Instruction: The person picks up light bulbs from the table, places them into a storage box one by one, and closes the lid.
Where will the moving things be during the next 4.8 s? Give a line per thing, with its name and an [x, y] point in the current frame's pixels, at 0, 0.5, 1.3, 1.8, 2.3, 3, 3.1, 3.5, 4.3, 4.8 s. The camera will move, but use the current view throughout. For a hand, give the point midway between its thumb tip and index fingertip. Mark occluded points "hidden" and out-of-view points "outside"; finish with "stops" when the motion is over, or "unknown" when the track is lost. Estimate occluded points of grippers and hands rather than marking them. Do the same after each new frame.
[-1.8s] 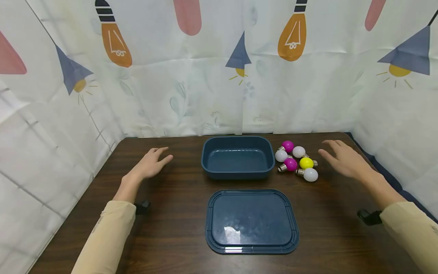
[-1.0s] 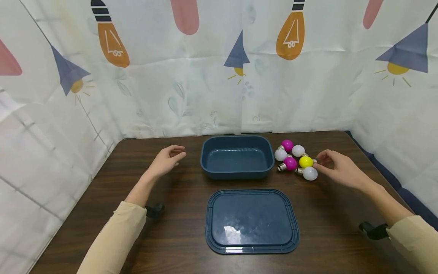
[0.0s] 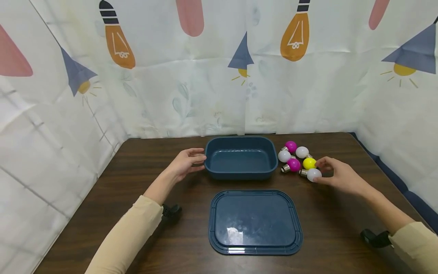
white light bulb: [313, 175] [314, 175] [313, 173] [311, 169] [307, 163] [300, 157] [300, 156] [297, 155] [278, 148] [268, 145]
right hand: [309, 174] [310, 175] [309, 172] [309, 169] [303, 162] [297, 156] [296, 155] [293, 154] [273, 148] [263, 145]

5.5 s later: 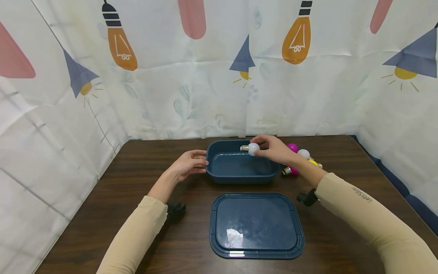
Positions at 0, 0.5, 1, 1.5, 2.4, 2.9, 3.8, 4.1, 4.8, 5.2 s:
white light bulb: [252, 149] [243, 152] [236, 154] [231, 157] [226, 156] stops
right hand: [247, 148] [238, 151] [229, 153] [224, 155] [219, 154] [223, 153] [235, 154] [239, 156] [258, 156] [271, 152]

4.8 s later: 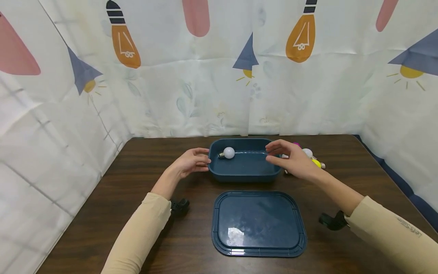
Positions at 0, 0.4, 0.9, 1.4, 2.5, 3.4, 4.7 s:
right hand: [261, 154] [274, 151] [286, 152] [299, 156] [319, 157] [312, 164] [310, 170]

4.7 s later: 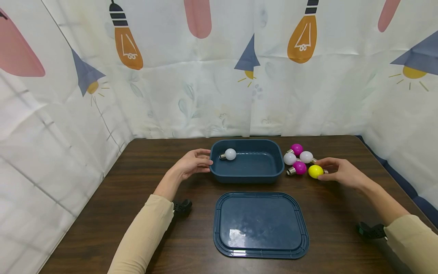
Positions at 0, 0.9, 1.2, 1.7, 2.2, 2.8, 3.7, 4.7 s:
yellow light bulb: [317, 171] [317, 169] [315, 167] [310, 165] [303, 158] [295, 151] [283, 147] [266, 147]
right hand: [312, 171] [313, 169] [311, 167] [306, 164] [299, 157] [292, 151] [280, 148] [261, 147]

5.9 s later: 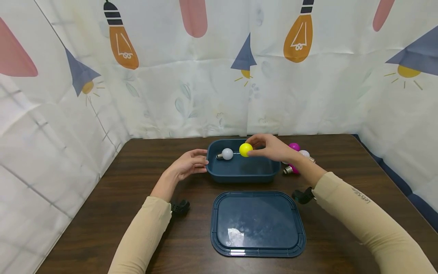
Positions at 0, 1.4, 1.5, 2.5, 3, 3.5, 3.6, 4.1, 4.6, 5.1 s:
yellow light bulb: [246, 150] [229, 154] [228, 154] [225, 158] [224, 159] stops
right hand: [240, 150] [222, 154] [220, 154] [217, 158] [216, 159] [215, 162] [216, 162] [219, 162] [225, 161] [232, 160]

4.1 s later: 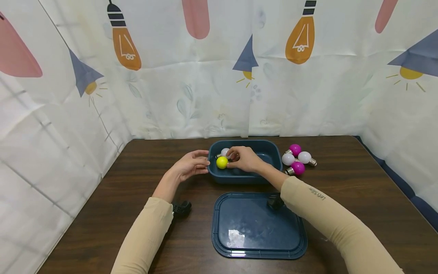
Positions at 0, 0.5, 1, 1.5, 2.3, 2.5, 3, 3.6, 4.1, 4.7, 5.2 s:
right hand: [220, 162] [227, 162] [234, 161] [240, 159] [251, 158] [254, 158] [263, 159] [275, 155] [286, 154] [300, 152] [306, 151]

